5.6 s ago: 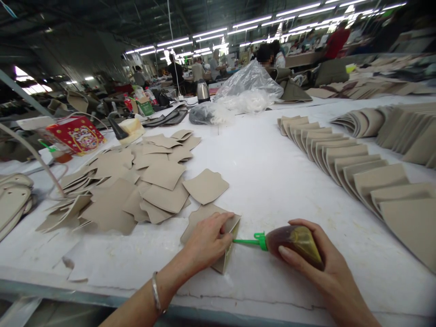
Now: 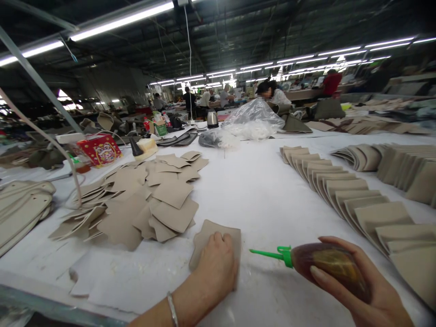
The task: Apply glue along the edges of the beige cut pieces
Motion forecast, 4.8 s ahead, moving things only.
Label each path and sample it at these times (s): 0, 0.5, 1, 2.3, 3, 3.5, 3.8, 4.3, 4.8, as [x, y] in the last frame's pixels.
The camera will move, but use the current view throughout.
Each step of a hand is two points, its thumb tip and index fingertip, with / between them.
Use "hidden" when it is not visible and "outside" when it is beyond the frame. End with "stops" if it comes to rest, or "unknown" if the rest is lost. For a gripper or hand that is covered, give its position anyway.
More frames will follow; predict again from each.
glue bottle with green nozzle: [326, 267] [323, 266] [288, 251] [283, 244] [276, 262] [274, 268] [277, 270] [276, 270] [286, 251]
beige cut piece: [216, 252] [213, 242] [213, 238] [214, 242] stops
left hand: [232, 260]/[229, 247] [229, 254]/[231, 242] [225, 248]/[238, 245] [225, 251]/[235, 247] [226, 249]/[237, 239] stops
right hand: [312, 269]/[321, 242] [309, 267]/[321, 242] [274, 252]/[286, 230] [270, 245]/[282, 228] [266, 254]/[276, 240] [265, 264]/[273, 248] [267, 266]/[275, 249] [269, 265]/[276, 248] [276, 253]/[286, 238]

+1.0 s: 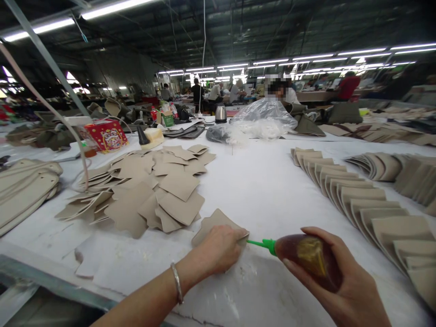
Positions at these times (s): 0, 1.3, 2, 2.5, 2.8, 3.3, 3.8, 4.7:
glue bottle with green nozzle: [305, 256] [296, 248] [290, 266] [288, 272] [291, 274] [289, 274] [299, 256] [299, 266]
left hand: [233, 245]/[245, 244] [233, 248]/[242, 245] [234, 246]/[245, 238] [234, 248]/[244, 237] [234, 249]/[243, 238] [235, 249]/[243, 238] [233, 248]/[245, 238] [232, 247]/[245, 235]
right hand: [290, 256]/[303, 234] [283, 248]/[296, 232] [280, 257]/[289, 243] [278, 267]/[286, 251] [281, 270]/[288, 252] [282, 269]/[288, 251] [289, 257]/[299, 242] [290, 258]/[299, 244]

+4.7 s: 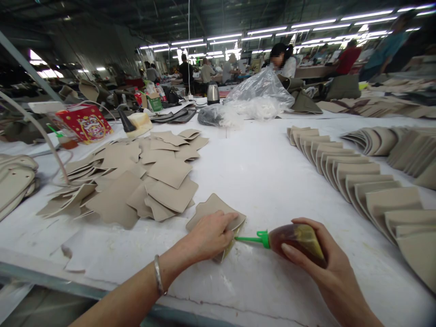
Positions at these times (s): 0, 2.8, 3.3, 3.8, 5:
glue bottle with green nozzle: [294, 243] hidden hidden [357, 225] [380, 247]
beige cut piece: [216, 223] [272, 135] stops
beige cut piece: hidden hidden [238, 166] [242, 166] [240, 220]
beige cut piece: hidden hidden [221, 157] [225, 168] [225, 168]
left hand: [228, 231]/[240, 217] [204, 138]/[201, 135] [218, 174]/[231, 174] [240, 174]/[243, 158] [259, 228]/[253, 213]

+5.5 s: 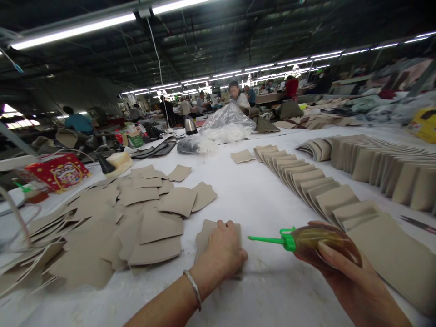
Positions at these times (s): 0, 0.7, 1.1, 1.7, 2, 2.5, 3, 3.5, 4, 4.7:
glue bottle with green nozzle: [322, 246] [298, 247] [279, 240] [283, 240] [285, 241] [285, 239] [280, 254] [281, 260] [282, 259] [289, 245]
left hand: [239, 252]/[232, 234] [228, 249]/[239, 239] [229, 249]/[237, 244] [231, 249]/[242, 241] [232, 252]/[241, 244] [230, 255]/[236, 250] [231, 259]/[236, 250] [234, 260]/[237, 246] stops
right hand: [320, 243]/[314, 227] [287, 247]/[296, 225] [268, 243]/[276, 221] [272, 240]/[280, 221] [273, 242]/[281, 222] [273, 243]/[281, 226] [270, 254]/[275, 234] [272, 260]/[274, 239] [273, 260]/[277, 239] [279, 250]/[284, 231]

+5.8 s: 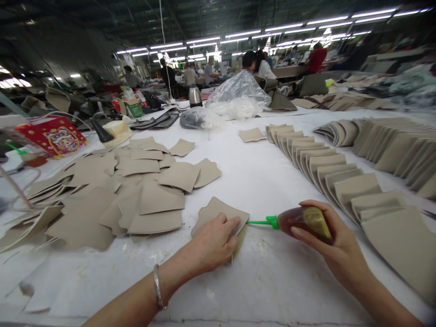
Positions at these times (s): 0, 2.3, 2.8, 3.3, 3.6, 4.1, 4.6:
glue bottle with green nozzle: [302, 223] hidden hidden [338, 219] [340, 235] [337, 245] [335, 247]
beige cut piece: [220, 226] [258, 133] [253, 134] stops
beige cut piece: [182, 147] [182, 147] [178, 150] [216, 231] stops
left hand: [234, 235]/[241, 228] [245, 135]/[240, 137] [196, 142]/[191, 139] [229, 258]/[235, 236] [233, 253]/[229, 230] [229, 256]/[230, 241] [226, 257]/[230, 241]

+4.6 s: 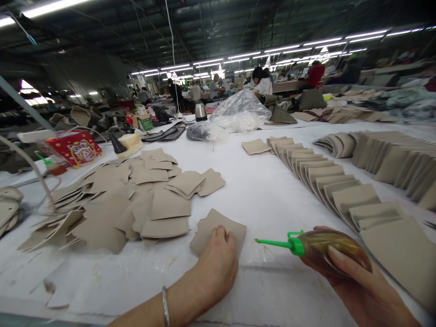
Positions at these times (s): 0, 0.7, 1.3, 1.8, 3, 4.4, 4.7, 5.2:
glue bottle with green nozzle: [330, 252] [309, 248] [288, 244] [292, 236] [291, 253] [291, 266] [292, 260] [295, 251]
left hand: [231, 261]/[234, 247] [231, 240]/[243, 232] [233, 241]/[244, 236] [234, 242]/[245, 238] [233, 241]/[245, 231] stops
right hand: [329, 246]/[317, 231] [299, 246]/[309, 226] [275, 242]/[284, 223] [280, 238]/[290, 219] [279, 253]/[285, 235] [282, 266]/[288, 247] [284, 257]/[290, 240] [285, 253]/[291, 235]

